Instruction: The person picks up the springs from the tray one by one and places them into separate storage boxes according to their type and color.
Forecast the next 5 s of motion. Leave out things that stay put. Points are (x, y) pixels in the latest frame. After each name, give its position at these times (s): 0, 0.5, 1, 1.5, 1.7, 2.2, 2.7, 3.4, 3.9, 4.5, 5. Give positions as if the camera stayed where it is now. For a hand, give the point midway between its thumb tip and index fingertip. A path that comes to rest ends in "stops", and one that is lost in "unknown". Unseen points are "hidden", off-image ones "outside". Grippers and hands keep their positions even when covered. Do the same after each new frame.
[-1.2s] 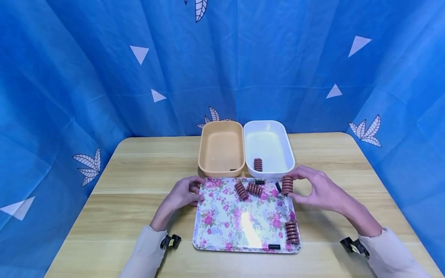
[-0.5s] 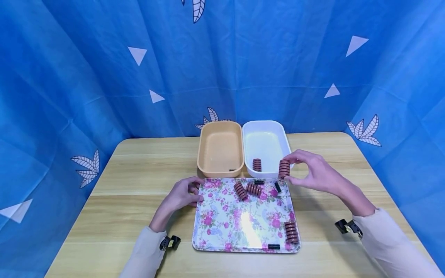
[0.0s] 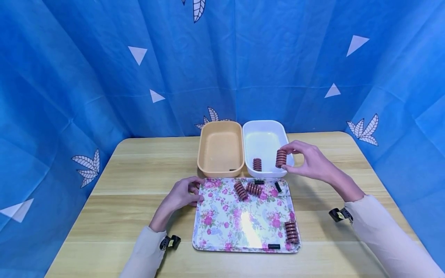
large reddish-brown spring: (281, 159) (277, 155) (273, 156) (271, 160) (270, 160) (268, 163) stops
right hand: (280, 159) (276, 155) (272, 156) (268, 161) (267, 161) (265, 165) (265, 165) (268, 158) (277, 168) (273, 184) (269, 195)

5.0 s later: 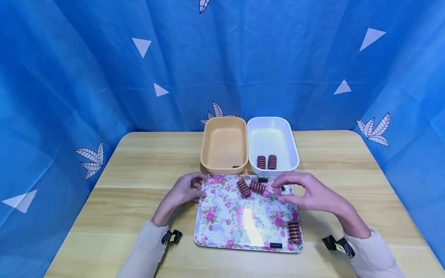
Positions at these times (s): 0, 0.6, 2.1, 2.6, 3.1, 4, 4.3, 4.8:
small dark green spring: (276, 246) (276, 246) (276, 246) (275, 245) (271, 239) (271, 218) (272, 215) (270, 202)
right hand: (273, 195) (275, 220) (272, 244) (271, 245) (268, 240) (269, 221) (269, 217) (269, 204)

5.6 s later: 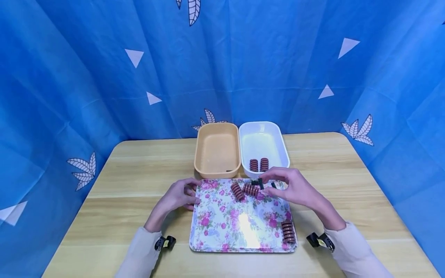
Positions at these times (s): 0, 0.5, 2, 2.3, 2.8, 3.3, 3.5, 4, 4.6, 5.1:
small dark green spring: (261, 184) (261, 177) (241, 157) (233, 156) (225, 155) (212, 156) (210, 157) (209, 162) (209, 168) (204, 167)
right hand: (260, 185) (260, 179) (239, 159) (231, 157) (222, 157) (209, 157) (207, 158) (206, 163) (206, 167) (208, 161)

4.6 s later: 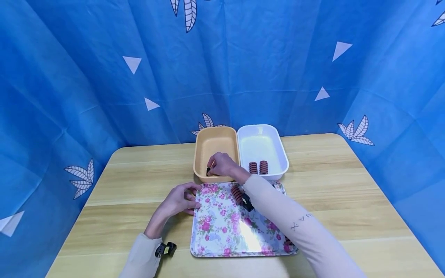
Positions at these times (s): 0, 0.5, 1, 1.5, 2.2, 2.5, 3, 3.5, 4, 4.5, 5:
right hand: (205, 171) (207, 165) (215, 165) (223, 168) (241, 172) (248, 173) (254, 177) (258, 185) (264, 196) (272, 209) (279, 217)

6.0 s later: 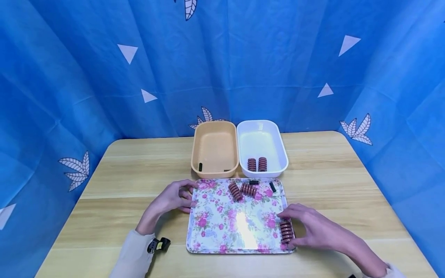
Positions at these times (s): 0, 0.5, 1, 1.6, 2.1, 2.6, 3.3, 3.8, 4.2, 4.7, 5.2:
large reddish-brown spring: (286, 232) (286, 231) (285, 231) (285, 222) (285, 212) (286, 201) (286, 183) (285, 169) (282, 160) (276, 150) (270, 144)
right hand: (280, 233) (281, 235) (280, 234) (279, 225) (282, 215) (284, 203) (284, 185) (283, 170) (281, 161) (274, 150) (268, 146)

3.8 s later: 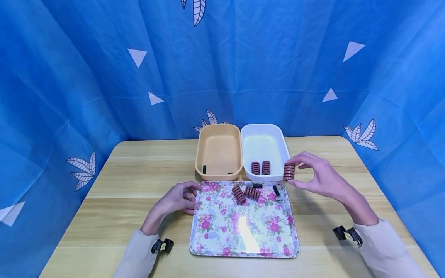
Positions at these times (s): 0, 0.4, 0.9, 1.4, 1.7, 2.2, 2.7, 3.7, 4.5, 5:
large reddish-brown spring: (289, 171) (286, 162) (280, 153) (274, 147) (271, 147) (267, 150) (264, 152) stops
right hand: (287, 173) (285, 164) (278, 153) (272, 149) (266, 151) (261, 154) (259, 156) (259, 157) (263, 145) (271, 151)

